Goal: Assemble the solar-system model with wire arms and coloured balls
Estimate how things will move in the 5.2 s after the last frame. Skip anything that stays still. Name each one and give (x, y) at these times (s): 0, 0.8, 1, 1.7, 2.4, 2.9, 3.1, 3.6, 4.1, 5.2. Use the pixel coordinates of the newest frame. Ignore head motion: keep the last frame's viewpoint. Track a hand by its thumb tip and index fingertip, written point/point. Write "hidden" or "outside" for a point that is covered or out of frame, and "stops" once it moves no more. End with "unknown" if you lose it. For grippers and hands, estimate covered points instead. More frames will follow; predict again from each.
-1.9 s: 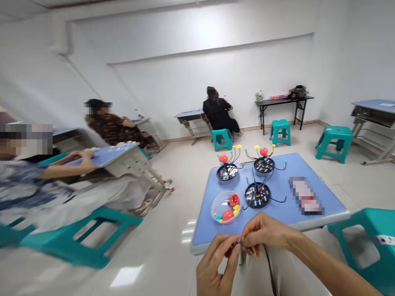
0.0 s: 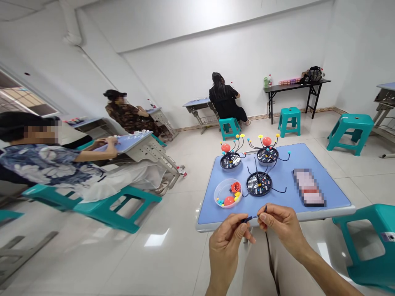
short black wire arm: (258, 215) (256, 216) (255, 217) (264, 211) (262, 171) hidden hidden hidden hidden hidden
small black plastic connector: (248, 219) (246, 220) (247, 222) (255, 215) (257, 172) (258, 173) (258, 174) (257, 174) hidden hidden
left hand: (245, 223)/(247, 217) (247, 225)/(249, 217) (249, 226)/(253, 217) (259, 223)/(258, 206) (255, 174)/(260, 172) (257, 176)/(260, 178) (257, 176)/(259, 184) (256, 179)/(260, 174) (208, 190)/(213, 191) (217, 198)/(221, 198)
right hand: (260, 213)/(259, 223) (259, 214)/(259, 225) (258, 214)/(260, 228) (262, 212)/(263, 224) (263, 169)/(262, 175) (267, 174)/(263, 178) (267, 176)/(264, 180) (267, 176)/(266, 180) (253, 170)/(256, 174) (223, 168)/(225, 170)

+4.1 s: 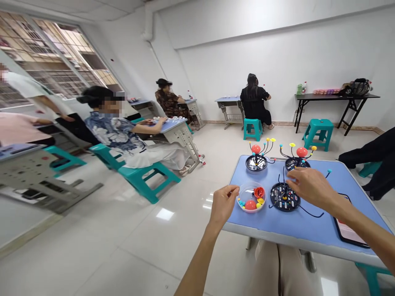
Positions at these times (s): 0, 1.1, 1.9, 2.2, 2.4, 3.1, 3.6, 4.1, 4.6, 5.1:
short black wire arm: hidden (262, 172) (269, 182) (274, 176) (272, 176) (264, 185) (265, 182) (266, 179) (259, 180) (260, 188)
small black plastic connector: hidden hidden hidden hidden hidden hidden hidden hidden (254, 180) (255, 190)
red half-sphere shell: (259, 193) (259, 193) (259, 190) (254, 188) (250, 185) (251, 192) hidden hidden hidden hidden
left hand: (238, 188)/(242, 190) (243, 198)/(246, 199) (257, 195)/(258, 197) (257, 188)/(255, 194) (250, 181)/(251, 188) (249, 192)/(252, 190) (254, 198)/(255, 202) (255, 194)/(256, 195) (257, 183)/(257, 179) (258, 193)/(259, 188)
right hand: (290, 180)/(291, 185) (261, 170)/(260, 173) (270, 184)/(267, 181) (275, 177)/(273, 175) (274, 179)/(271, 176) (263, 186)/(261, 184) (264, 186)/(262, 181) (266, 183)/(263, 177) (257, 182)/(259, 179) (258, 190)/(260, 192)

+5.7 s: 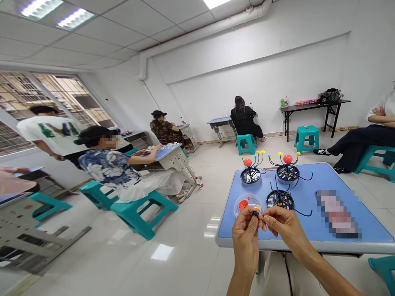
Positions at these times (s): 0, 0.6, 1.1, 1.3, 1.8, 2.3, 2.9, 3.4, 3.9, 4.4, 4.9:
short black wire arm: (262, 216) (276, 219) (280, 227) (281, 226) (281, 229) (277, 206) (277, 204) (276, 207) (277, 208) (279, 209) (281, 210)
small black plastic connector: (256, 214) (258, 220) (273, 231) (272, 227) (275, 230) (271, 210) (270, 211) (270, 216) (272, 216) stops
left hand: (258, 215)/(258, 213) (257, 223)/(256, 220) (272, 230)/(274, 227) (271, 227)/(275, 223) (281, 231)/(287, 229) (275, 209)/(276, 212) (267, 214)/(269, 209) (273, 220)/(270, 213) (272, 221)/(273, 214) stops
right hand: (262, 216)/(262, 222) (279, 219)/(284, 227) (281, 221)/(285, 226) (281, 222)/(280, 228) (281, 232)/(286, 224) (278, 211)/(277, 213) (281, 208)/(280, 210) (282, 211)/(283, 214) (282, 211)/(280, 216) (282, 211)/(280, 217) (283, 212)/(283, 222)

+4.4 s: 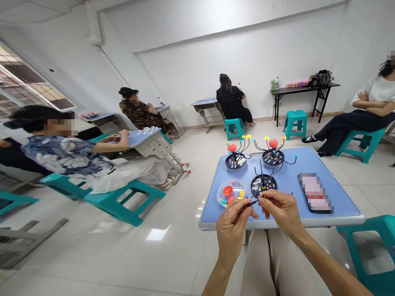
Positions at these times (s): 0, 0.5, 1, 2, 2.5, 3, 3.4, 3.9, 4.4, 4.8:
short black wire arm: (257, 197) (259, 197) (261, 198) (259, 200) (270, 162) hidden hidden hidden hidden hidden
small black plastic connector: (252, 203) (253, 202) (254, 202) (254, 203) (267, 167) (260, 174) (258, 177) (257, 177) hidden hidden
left hand: (250, 207)/(252, 200) (251, 207)/(252, 199) (252, 207)/(253, 200) (253, 207)/(254, 200) (250, 173)/(251, 170) (259, 179)/(266, 173) (258, 181)/(266, 181) (257, 182)/(267, 177) (255, 182)/(265, 179) (245, 178)/(252, 173)
right hand: (260, 199)/(258, 205) (262, 199)/(260, 210) (261, 198)/(262, 212) (257, 199)/(258, 209) (268, 164)/(268, 167) (266, 174)/(264, 178) (265, 177)/(263, 181) (264, 179)/(263, 180) (263, 181)/(264, 181) (266, 172)/(268, 169)

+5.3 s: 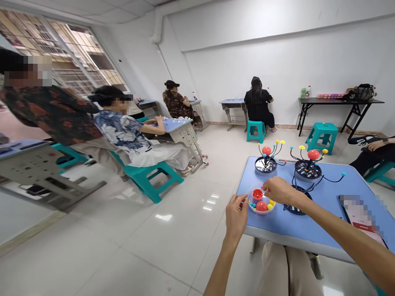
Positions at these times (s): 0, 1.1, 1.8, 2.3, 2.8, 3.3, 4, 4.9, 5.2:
red half-sphere shell: (257, 194) (270, 180) (280, 176) (274, 198) (278, 203) (282, 208) (279, 211) (278, 209) (281, 210)
red half-sphere shell: (262, 206) (264, 205) (259, 186) (265, 199) (272, 204) (272, 207) (273, 210) (271, 209) (274, 209)
left hand: (246, 198)/(250, 196) (260, 203)/(265, 206) (259, 185)/(263, 182) (266, 201)/(270, 189) (275, 205)/(280, 194) (276, 213)/(280, 195) (281, 215)/(286, 209) (268, 203)/(278, 216) (274, 204)/(283, 220)
right hand: (267, 192)/(267, 192) (271, 187)/(266, 178) (275, 180)/(271, 169) (275, 205)/(268, 193) (283, 209)/(270, 200) (283, 213)/(274, 198) (280, 216)/(273, 212) (276, 219)/(271, 206) (280, 218)/(275, 205)

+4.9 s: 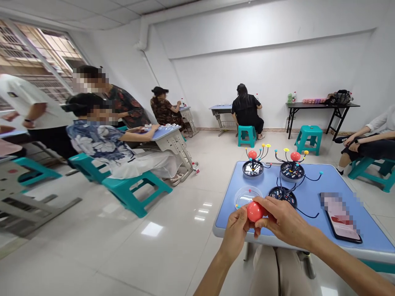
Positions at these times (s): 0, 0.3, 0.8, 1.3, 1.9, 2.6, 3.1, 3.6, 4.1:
red half-sphere shell: (257, 211) (260, 211) (263, 213) (266, 212) (271, 207) (280, 205) (287, 199) (290, 183) (288, 183)
red half-sphere shell: (252, 211) (255, 211) (257, 212) (262, 211) (266, 207) (275, 205) (282, 199) (287, 183) (285, 183)
left hand: (247, 206)/(258, 218) (252, 206)/(262, 221) (263, 207)/(267, 216) (263, 204)/(270, 201) (267, 211)/(267, 196) (275, 197)/(274, 196) (288, 206)/(287, 189) (272, 193)/(276, 189) (278, 194)/(282, 188)
right hand: (256, 221)/(252, 209) (260, 220)/(256, 208) (261, 218)/(256, 204) (262, 217)/(259, 210) (267, 216)/(264, 214) (281, 203)/(270, 203) (286, 196)/(277, 196) (287, 181)/(289, 179) (284, 183)/(287, 179)

